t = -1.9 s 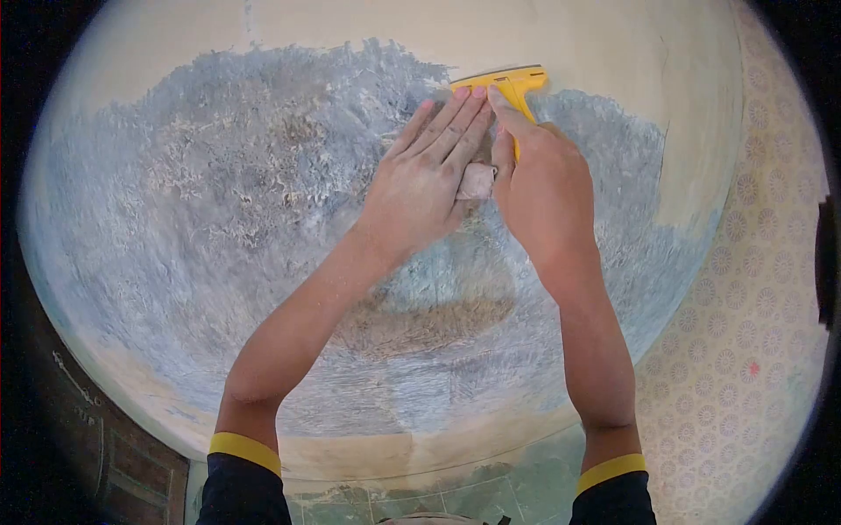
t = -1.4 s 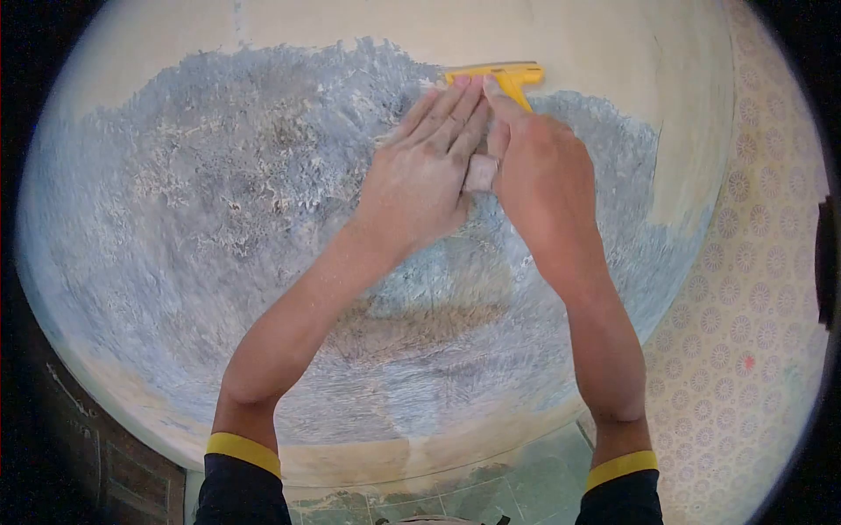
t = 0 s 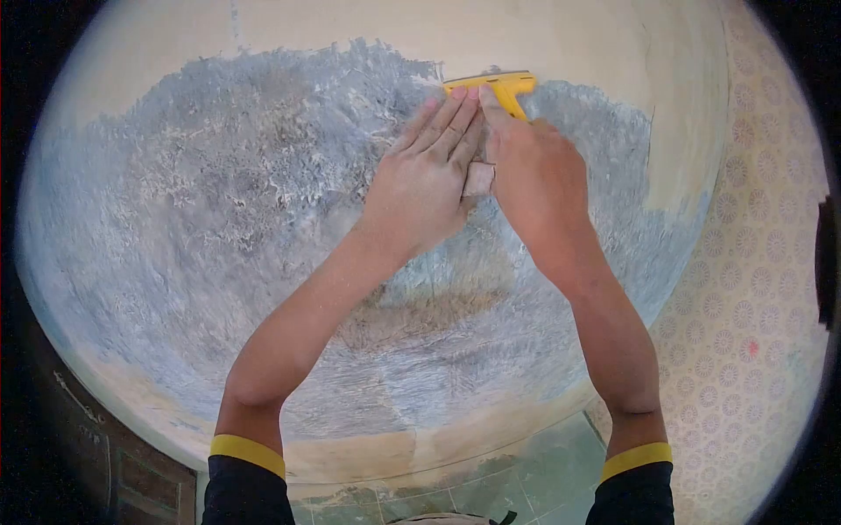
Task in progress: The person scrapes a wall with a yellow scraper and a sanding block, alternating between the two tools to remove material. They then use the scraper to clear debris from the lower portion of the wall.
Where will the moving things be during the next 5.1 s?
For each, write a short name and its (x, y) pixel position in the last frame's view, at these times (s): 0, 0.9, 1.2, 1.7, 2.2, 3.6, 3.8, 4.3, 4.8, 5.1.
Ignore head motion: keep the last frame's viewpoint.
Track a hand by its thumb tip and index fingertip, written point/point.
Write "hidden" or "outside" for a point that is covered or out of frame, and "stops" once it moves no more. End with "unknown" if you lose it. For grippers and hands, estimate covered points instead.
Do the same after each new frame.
yellow scraper: (505, 93) (504, 73) (506, 72) (500, 85) (495, 88) (515, 91) stops
sanding block with sandpaper: (477, 179) (476, 149) (479, 145) (468, 163) (465, 168) (489, 166) (491, 175) (500, 174) (497, 166) (493, 172)
left hand: (460, 182)/(483, 115) (460, 152)/(478, 96) (461, 150)/(479, 102) (450, 167)/(472, 116) (451, 174)/(462, 125) (478, 164)/(489, 112) (480, 171)/(489, 123) (491, 169)/(497, 130) (487, 166)/(495, 122) (482, 174)/(491, 126)
right hand: (495, 135)/(490, 97) (499, 110)/(500, 95) (502, 109)/(502, 93) (493, 133)/(491, 85) (488, 139)/(480, 87) (506, 125)/(508, 95) (509, 132)/(512, 105) (512, 137)/(513, 99) (509, 129)/(511, 93) (504, 127)/(506, 93)

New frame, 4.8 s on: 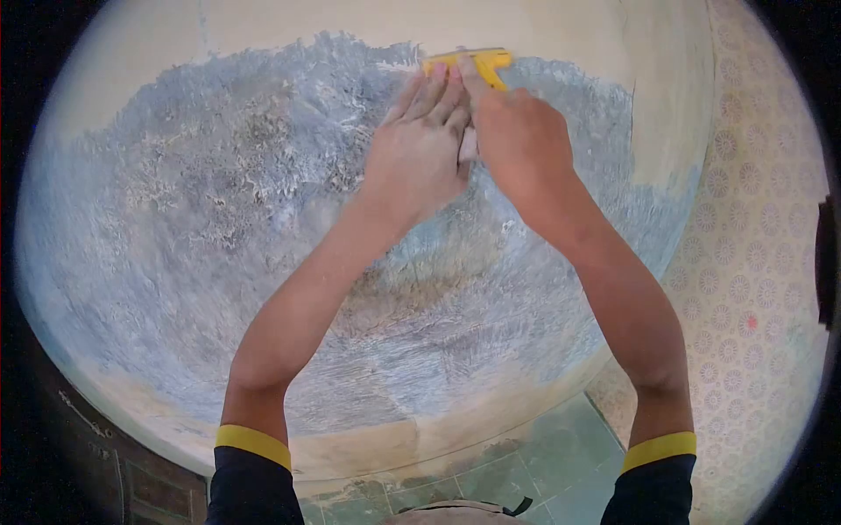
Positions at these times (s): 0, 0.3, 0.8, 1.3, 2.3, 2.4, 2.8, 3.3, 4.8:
yellow scraper: (485, 68) (481, 72) (475, 73) (459, 47) (465, 43) (448, 36) (450, 41) (432, 37) (437, 45)
sanding block with sandpaper: (468, 144) (464, 151) (459, 156) (466, 148) (487, 140) (475, 132) (471, 141) (466, 135) (472, 149)
left hand: (457, 146)/(463, 101) (453, 154)/(459, 105) (450, 155)/(454, 101) (453, 135)/(450, 103) (474, 118)/(464, 67) (465, 109)/(451, 99) (470, 121)/(450, 103) (460, 114)/(434, 93) (464, 130)/(447, 105)
right hand: (476, 106)/(477, 71) (471, 105)/(472, 71) (473, 114)/(470, 74) (484, 101)/(448, 54) (494, 86)/(456, 51) (476, 84)/(439, 49) (482, 87)/(444, 52) (466, 84)/(422, 50) (481, 89)/(420, 51)

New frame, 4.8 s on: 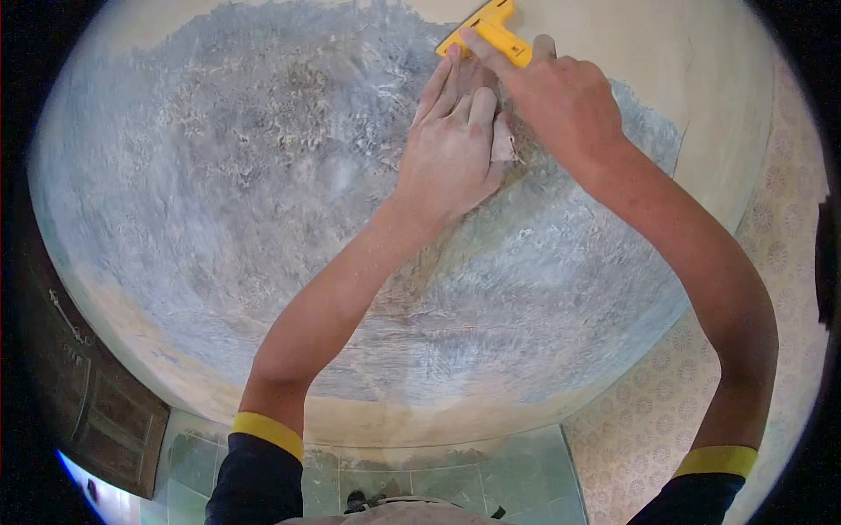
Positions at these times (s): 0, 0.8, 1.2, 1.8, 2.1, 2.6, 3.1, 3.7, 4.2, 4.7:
yellow scraper: (490, 30) (524, 44) (507, 31) (481, 20) (509, 46) (552, 236) (430, 431) (442, 445) (501, 457) (525, 465)
sanding block with sandpaper: (503, 140) (508, 136) (506, 133) (487, 115) (502, 144) (456, 271) (414, 440) (252, 347) (469, 73) (468, 11)
left hand: (500, 120)/(488, 91) (509, 112)/(502, 72) (494, 110)/(499, 84) (485, 86)/(470, 76) (493, 120)/(502, 81) (474, 276)/(471, 258) (409, 438)/(420, 446) (238, 337)/(244, 334) (430, 70)/(456, 56) (474, 54)/(503, 45)
right hand: (528, 86)/(473, 33) (556, 99)/(513, 51) (538, 78)/(494, 37) (511, 71)/(464, 30) (536, 101)/(504, 55) (560, 272)/(563, 226) (416, 444)/(420, 453) (429, 464)/(437, 472) (483, 467)/(484, 473) (510, 473)/(512, 478)

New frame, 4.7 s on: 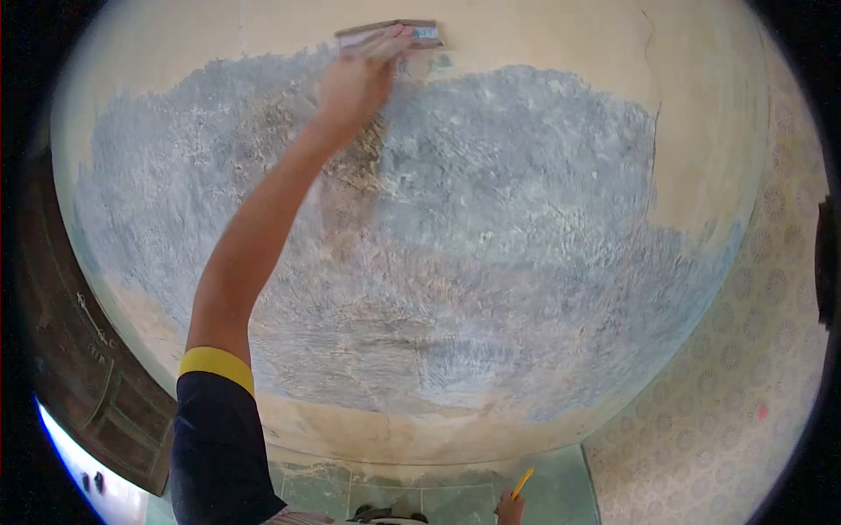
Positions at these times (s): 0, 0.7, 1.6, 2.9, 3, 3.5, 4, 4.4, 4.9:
yellow scraper: (522, 482) (460, 469) (367, 504) (547, 476) (561, 469) (530, 445) (617, 345) (646, 176) (635, 182)
sanding block with sandpaper: (389, 39) (506, 257) (332, 524) (447, 399) (446, 338) (602, 228) (545, 171) (461, 196) (458, 200)
left hand: (403, 75)/(426, 61) (496, 280)/(513, 271) (328, 513)/(331, 516) (442, 400)/(440, 404) (443, 342)/(440, 331) (584, 240)/(605, 246) (532, 194)/(556, 192) (469, 216)/(479, 198) (466, 221)/(474, 201)
right hand: (504, 488)/(508, 494) (445, 479)/(447, 488) (370, 512)/outside (550, 485)/(542, 490) (562, 477)/(555, 482) (532, 460)/(527, 456) (614, 368)/(620, 343) (641, 210)/(635, 175) (630, 219)/(621, 180)

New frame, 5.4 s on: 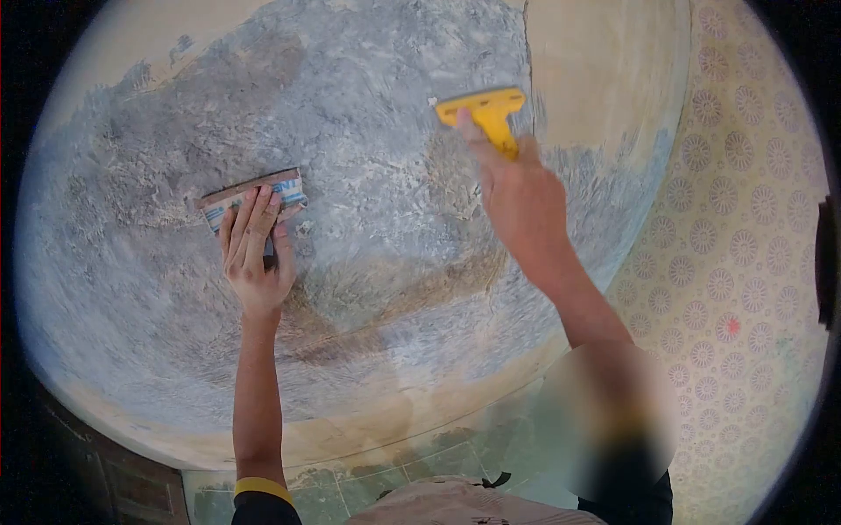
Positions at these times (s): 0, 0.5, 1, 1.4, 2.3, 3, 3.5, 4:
yellow scraper: (489, 117) (486, 126) (447, 83) (439, 10) (466, 8) outside stops
right hand: (493, 162)/(466, 115) (491, 177)/(466, 126) (461, 128)/(436, 74) (438, 56)/(409, 11) (478, 39)/(456, 10) outside (469, 12)/outside (472, 7)/outside

